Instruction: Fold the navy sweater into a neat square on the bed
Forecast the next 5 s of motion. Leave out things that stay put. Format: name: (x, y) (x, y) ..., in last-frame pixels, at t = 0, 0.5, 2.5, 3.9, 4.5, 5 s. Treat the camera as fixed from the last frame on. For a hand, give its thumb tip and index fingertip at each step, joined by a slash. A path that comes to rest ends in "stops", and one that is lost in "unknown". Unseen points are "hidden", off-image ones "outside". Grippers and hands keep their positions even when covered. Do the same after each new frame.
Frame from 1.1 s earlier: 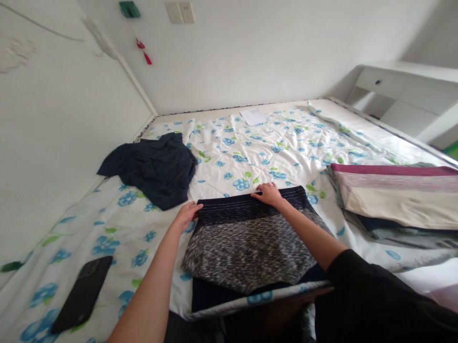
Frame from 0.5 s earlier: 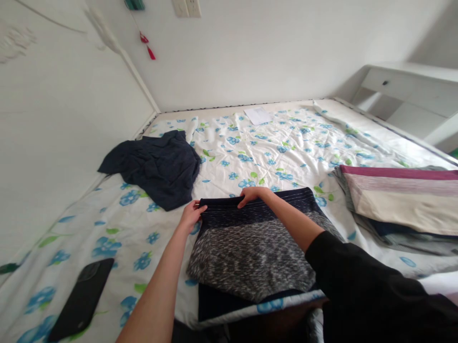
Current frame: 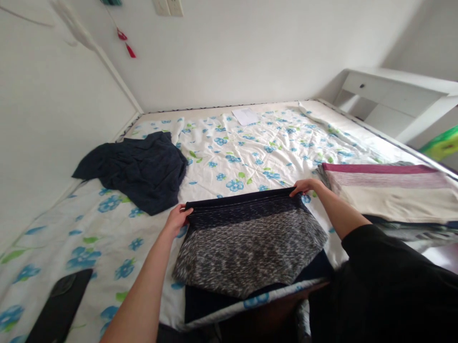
navy and gray marled sweater: (247, 244) (248, 241) (255, 239) (256, 238) (253, 239) (251, 238)
right hand: (289, 198)/(292, 193) (292, 197)/(295, 198) (320, 247)/(326, 247) (288, 265)/(295, 269) (286, 267)/(291, 267) (277, 246)/(281, 251)

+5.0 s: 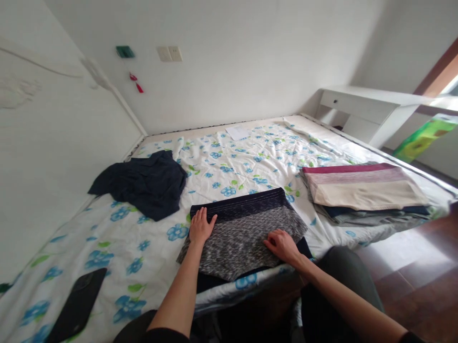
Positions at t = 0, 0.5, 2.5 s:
right hand: (264, 240)/(268, 244) (212, 216)/(211, 207) (284, 206)/(289, 209)

